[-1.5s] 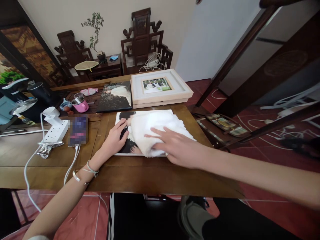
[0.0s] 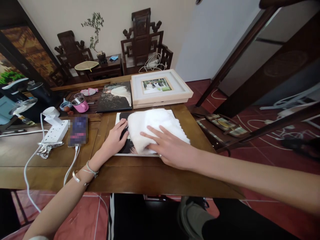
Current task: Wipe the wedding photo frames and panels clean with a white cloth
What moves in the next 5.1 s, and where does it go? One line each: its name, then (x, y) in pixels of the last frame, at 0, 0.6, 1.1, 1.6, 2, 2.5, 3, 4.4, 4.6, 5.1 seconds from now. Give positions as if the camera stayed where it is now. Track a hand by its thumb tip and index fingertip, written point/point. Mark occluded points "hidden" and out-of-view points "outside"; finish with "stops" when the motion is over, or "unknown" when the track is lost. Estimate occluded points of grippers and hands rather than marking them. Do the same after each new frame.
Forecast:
white fluffy cloth: (155, 131) (154, 129) (154, 128) (155, 135) (156, 137) (154, 133) (162, 138) (168, 122) (166, 112) (160, 147)
right hand: (162, 150)/(146, 148) (162, 148)/(147, 146) (161, 148)/(146, 144) (166, 154)/(147, 153) (167, 158)/(146, 157) (164, 149)/(148, 149) (167, 160)/(151, 158) (173, 136)/(158, 135) (169, 126)/(156, 124) (167, 169)/(150, 168)

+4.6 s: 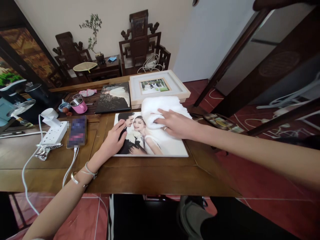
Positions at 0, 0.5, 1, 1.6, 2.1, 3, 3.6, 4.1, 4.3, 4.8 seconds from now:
white fluffy cloth: (163, 112) (158, 147) (157, 114) (162, 125) (141, 147) (131, 113) (176, 130) (168, 112) (170, 115) (175, 128)
left hand: (126, 132)/(128, 124) (126, 132)/(128, 123) (127, 132)/(129, 124) (126, 132)/(128, 124) (115, 122)/(120, 116) (126, 133)/(131, 129) (126, 132)/(131, 125) stops
right hand: (167, 126)/(154, 124) (165, 169)/(148, 168) (157, 130)/(144, 125) (166, 143)/(150, 141) (148, 168)/(131, 168) (134, 124)/(121, 123) (182, 149)/(164, 148) (178, 126)/(162, 125) (180, 131)/(165, 130) (188, 146)/(169, 147)

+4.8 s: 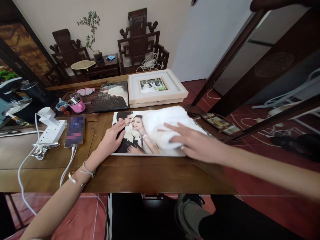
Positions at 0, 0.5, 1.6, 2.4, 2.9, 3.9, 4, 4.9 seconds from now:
white fluffy cloth: (174, 127) (177, 127) (176, 139) (163, 116) (158, 134) (152, 124) (150, 115) (153, 117)
right hand: (186, 145)/(167, 146) (186, 146)/(172, 148) (185, 161)/(168, 161) (167, 133)/(153, 130) (169, 156)/(151, 157) (156, 142)/(141, 140) (152, 132)/(138, 128) (151, 136)/(139, 131)

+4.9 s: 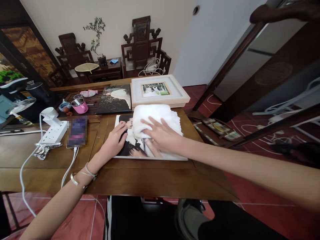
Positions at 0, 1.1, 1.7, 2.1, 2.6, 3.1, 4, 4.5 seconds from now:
white fluffy cloth: (156, 121) (141, 114) (164, 114) (169, 155) (166, 115) (174, 153) (178, 146) (167, 116)
right hand: (153, 140)/(141, 134) (141, 128)/(128, 125) (171, 125)/(155, 123) (174, 181)/(157, 178) (173, 129)/(159, 127) (181, 176)/(166, 176) (186, 169)/(167, 165) (180, 130)/(165, 128)

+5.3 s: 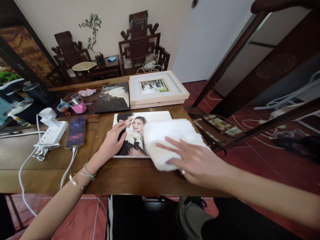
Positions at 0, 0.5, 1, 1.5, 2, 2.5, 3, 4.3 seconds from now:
white fluffy cloth: (173, 143) (167, 116) (167, 144) (159, 115) (161, 155) (152, 112) (158, 157) (151, 160)
right hand: (183, 165)/(165, 162) (174, 131)/(159, 129) (175, 164)/(155, 161) (166, 129)/(152, 128) (170, 179)/(153, 179) (159, 126)/(145, 124) (164, 182)/(150, 181) (160, 187)/(145, 187)

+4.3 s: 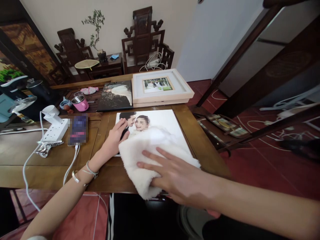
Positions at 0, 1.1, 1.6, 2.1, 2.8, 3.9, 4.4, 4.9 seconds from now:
white fluffy cloth: (155, 159) (153, 147) (157, 111) (130, 110) (177, 134) (180, 159) (173, 116) (170, 150)
left hand: (129, 132)/(129, 122) (122, 123)/(126, 118) (133, 134)/(134, 125) (134, 136)/(135, 129) (130, 131)/(130, 123) stops
right hand: (164, 187)/(149, 186) (165, 168)/(145, 167) (157, 124)/(144, 120) (130, 121)/(119, 120) (180, 155)/(161, 151) (185, 183)/(163, 178) (179, 132)/(163, 128) (174, 172)/(157, 171)

